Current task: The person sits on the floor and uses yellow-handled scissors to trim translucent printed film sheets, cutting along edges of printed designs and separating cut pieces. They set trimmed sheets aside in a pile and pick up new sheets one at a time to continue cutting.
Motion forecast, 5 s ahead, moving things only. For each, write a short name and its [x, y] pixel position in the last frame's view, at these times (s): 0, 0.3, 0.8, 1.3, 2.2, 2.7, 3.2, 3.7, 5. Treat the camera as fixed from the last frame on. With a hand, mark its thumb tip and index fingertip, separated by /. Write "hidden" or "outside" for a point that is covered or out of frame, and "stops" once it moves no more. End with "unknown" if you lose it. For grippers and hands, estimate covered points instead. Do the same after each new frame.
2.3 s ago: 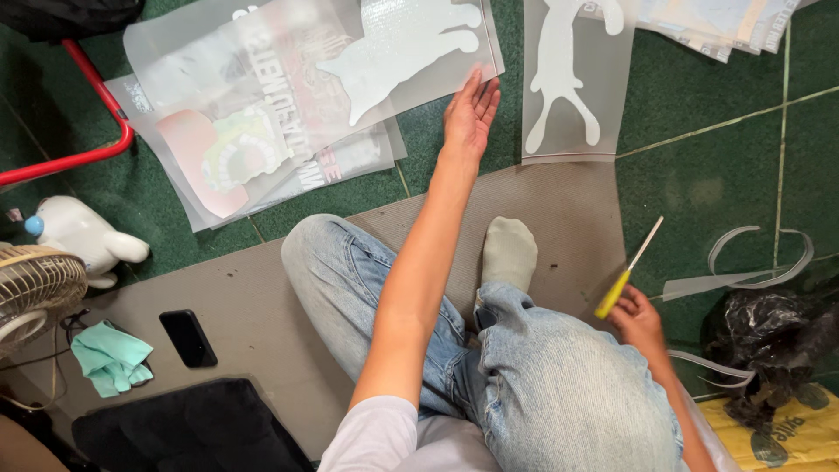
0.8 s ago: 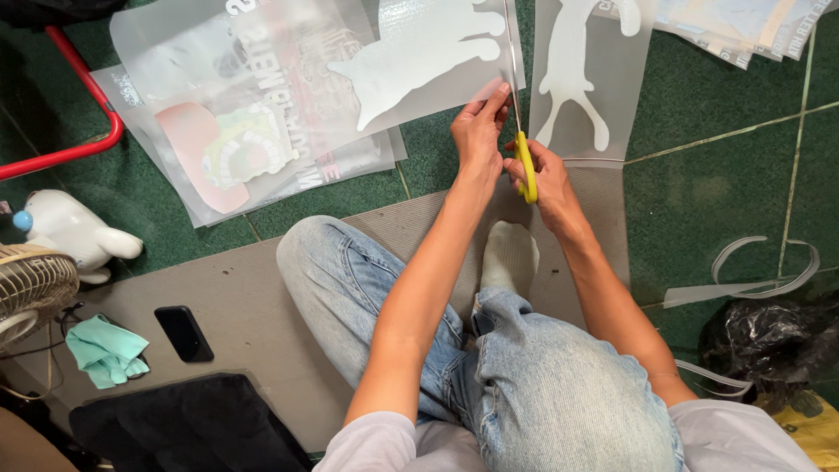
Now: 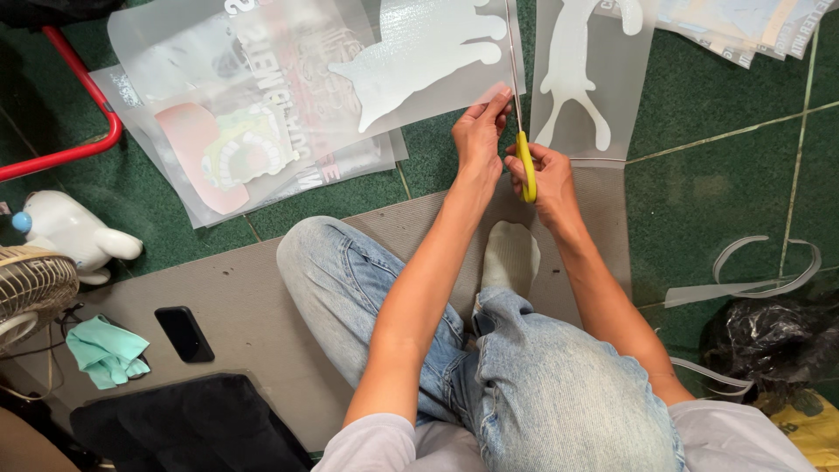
yellow-handled scissors: [520, 135] [522, 130] [522, 120] [522, 111] [525, 96] [526, 81] [522, 47] [630, 106] [533, 173]
film sheet with cat print: [419, 52] [422, 55] [425, 58] [427, 57] [431, 58] [436, 59] [435, 71] [444, 81] [513, 18]
film piece with pink and green print: [229, 148] [229, 149] [232, 150] [233, 149] [235, 152] [238, 153] [246, 170] [249, 171] [342, 137]
left hand: [507, 90]/[505, 90] [507, 94]/[507, 95] [509, 98]/[508, 96] [508, 101]/[511, 102] [509, 103]/[510, 104] [512, 108]/[513, 109] [513, 122]/[512, 117] [514, 131]/[512, 127] [436, 97]/[444, 96]
right hand: [507, 160]/[506, 154] [508, 154]/[507, 150] [506, 142]/[504, 138] [504, 130]/[501, 128] [507, 113]/[502, 117] [511, 98]/[509, 110] [496, 42]/[493, 49] [596, 104]/[609, 90] [528, 188]/[523, 175]

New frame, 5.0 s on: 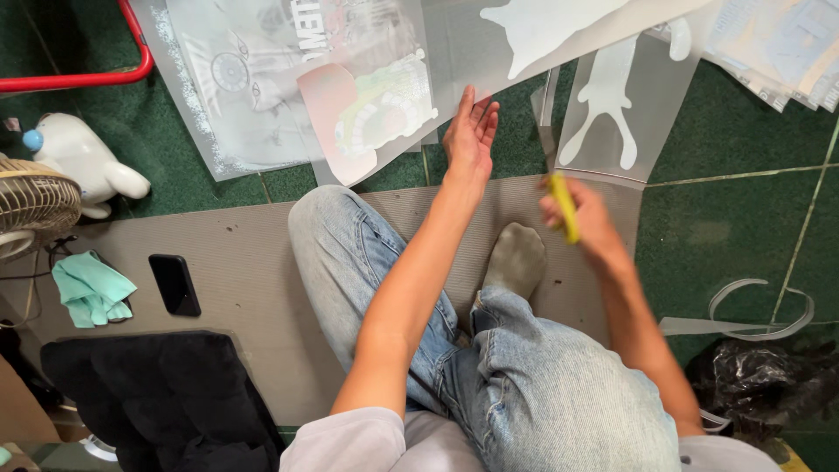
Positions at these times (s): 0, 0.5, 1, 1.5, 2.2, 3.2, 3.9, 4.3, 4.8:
yellow-handled scissors: [556, 181] [514, 154] [518, 145] [515, 140] [515, 108] [520, 48] [543, 25] [545, 146] [513, 157]
film sheet with cat print: [564, 24] [579, 26] [580, 27] [577, 24] [597, 25] [617, 8] [625, 18] stops
film piece with pink and green print: [370, 114] [376, 115] [377, 115] [377, 120] [381, 119] [398, 121] [409, 116] [401, 100] [410, 103]
left hand: [471, 90]/[478, 91] [485, 95]/[488, 96] [487, 98]/[490, 100] [485, 100]/[489, 101] [490, 108]/[495, 108] [505, 106]/[511, 106] [458, 125]/[480, 123] [466, 99]/[470, 95] [480, 109]/[480, 106]
right hand: [548, 195]/[544, 181] [502, 176]/[502, 172] [503, 167]/[503, 165] [503, 162]/[502, 159] [506, 131]/[501, 132] [494, 42]/[491, 48] [518, 50]/[530, 21] [525, 169]/[532, 153] [501, 184]/[499, 174]

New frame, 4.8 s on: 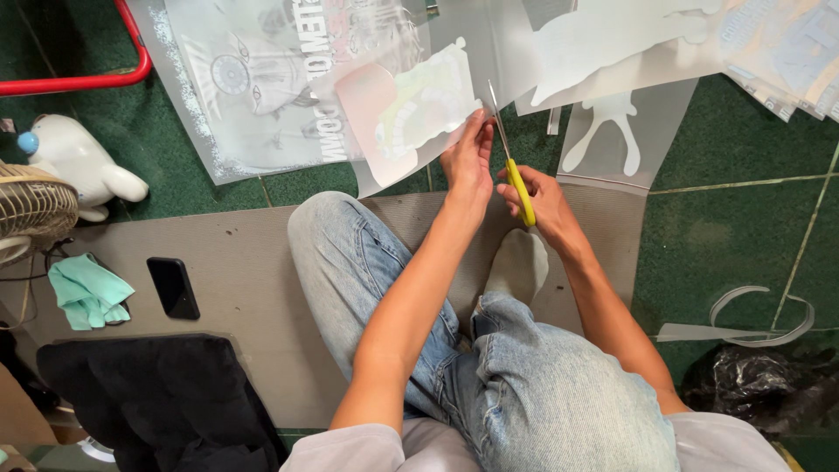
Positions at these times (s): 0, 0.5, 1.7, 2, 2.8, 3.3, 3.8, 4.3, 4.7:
yellow-handled scissors: [510, 163] [511, 161] [509, 133] [509, 128] [509, 118] [527, 144] [519, 156] [520, 155] [601, 229]
film piece with pink and green print: [409, 108] [414, 112] [419, 119] [416, 123] [417, 126] [406, 122] [392, 118] [395, 114] [393, 95]
blank translucent film offcuts: hidden hidden hidden hidden [522, 62] [499, 113] stops
left hand: [478, 115]/[478, 111] [485, 120]/[483, 118] [489, 131]/[483, 130] [484, 140]/[479, 139] [478, 152]/[473, 151] [437, 180]/[421, 159] [409, 187]/[394, 151] [406, 181]/[387, 136] [420, 174]/[403, 140]
right hand: [499, 189]/[496, 179] [501, 187]/[499, 177] [497, 154]/[494, 156] [499, 151]/[495, 154] [499, 138]/[495, 144] [521, 169]/[515, 168] [516, 182]/[514, 180] [514, 185]/[512, 181] [579, 255]/[612, 235]

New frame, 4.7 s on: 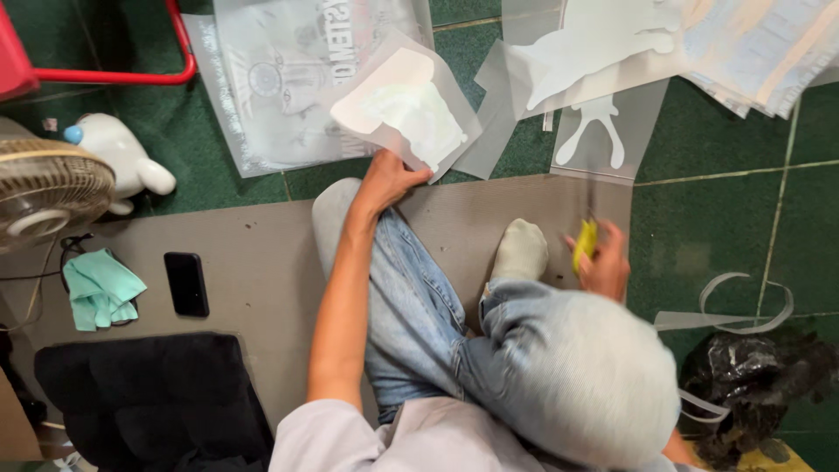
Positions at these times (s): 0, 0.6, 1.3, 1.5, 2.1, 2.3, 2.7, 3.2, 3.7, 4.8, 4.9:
yellow-handled scissors: [589, 229] hidden hidden hidden [615, 302] stops
film sheet with cat print: [593, 42] [593, 42] [593, 42] [593, 42] [593, 42] [593, 42] [593, 42] [613, 27] hidden outside [514, 1]
film piece with pink and green print: [404, 108] [363, 74] [328, 45] [331, 49] [313, 40] stops
blank translucent film offcuts: [493, 118] [493, 118] [487, 118] [497, 114] [756, 303] [712, 294] [743, 315] stops
left hand: [428, 172]/[413, 144] [397, 112]/[377, 92] [361, 93]/[357, 87] [364, 97]/[364, 94] [412, 120]/[407, 112] [414, 137]/[411, 124] [368, 156]/[364, 155] [373, 155]/[370, 159] [373, 155]/[371, 160] [374, 147]/[373, 156] [374, 147]/[373, 157]
right hand: [571, 250]/[600, 231] [590, 314]/[601, 301] [514, 66]/[519, 20] [535, 81]/[537, 72] [770, 329]/[789, 330] [756, 303]/[789, 301] [606, 116]/[617, 98] [664, 35]/[658, 21] [463, 16]/[450, 20] outside outside

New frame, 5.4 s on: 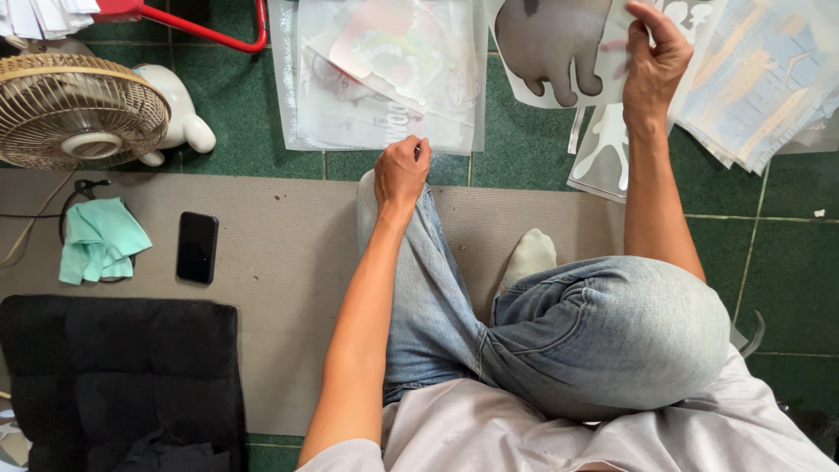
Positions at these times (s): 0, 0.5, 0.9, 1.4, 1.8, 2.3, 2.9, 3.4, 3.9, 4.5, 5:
film sheet with cat print: [557, 42] [437, 47] [429, 53] stops
film sheet with Squidward print: [610, 131] [610, 131] [610, 131] [625, 119] [631, 121] [577, 109] [577, 109] [572, 103] [571, 106] [564, 103] [555, 111]
left hand: [426, 140]/[420, 151] [426, 144]/[418, 154] [419, 145]/[413, 150] [428, 144]/[421, 151] [427, 147]/[420, 152] [428, 149]/[420, 153] [451, 163]/[441, 161] [549, 193]/[542, 156] [544, 196]/[542, 156] [520, 137]/[521, 143] [512, 149]/[512, 136]
right hand: [633, 25]/[629, 6] [465, 52]/[453, 31] [458, 135]/[444, 108] [642, 156]/[667, 145] [577, 168]/[574, 138] [574, 210]/[571, 201] [597, 188]/[600, 177] [593, 158]/[608, 143] [598, 150]/[611, 139] [589, 157]/[590, 149] [577, 296]/[592, 287]

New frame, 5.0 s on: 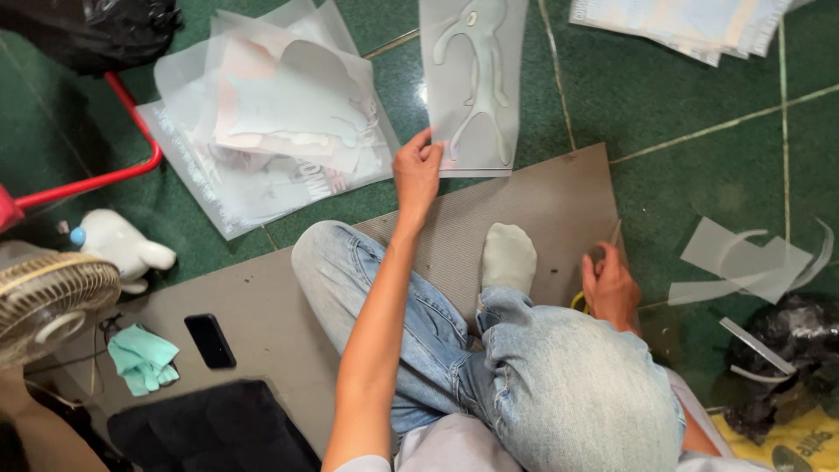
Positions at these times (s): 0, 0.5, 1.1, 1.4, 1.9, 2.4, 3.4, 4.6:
yellow-handled scissors: [593, 282] [598, 277] [606, 280] [588, 252] [527, 126] [719, 245] [493, 151] [489, 156]
film sheet with Squidward print: [476, 72] [412, 85] [395, 97] stops
narrow film strip: [484, 118] [484, 118] [484, 118] [484, 118] [476, 115] [668, 227] [655, 224] [655, 224]
left hand: [440, 142]/[437, 124] [331, 133]/[331, 106] [451, 149]/[462, 143] [445, 131]/[459, 126] [439, 121]/[454, 115] [447, 99]/[453, 101] [457, 130]/[423, 92] [436, 108]/[419, 76]
right hand: [583, 260]/[598, 243] [590, 299]/[609, 281] [593, 304]/[618, 284] [580, 256]/[594, 235] [523, 148]/[544, 129] [707, 263]/[737, 260] [503, 166]/[484, 176] [494, 175]/[481, 180]

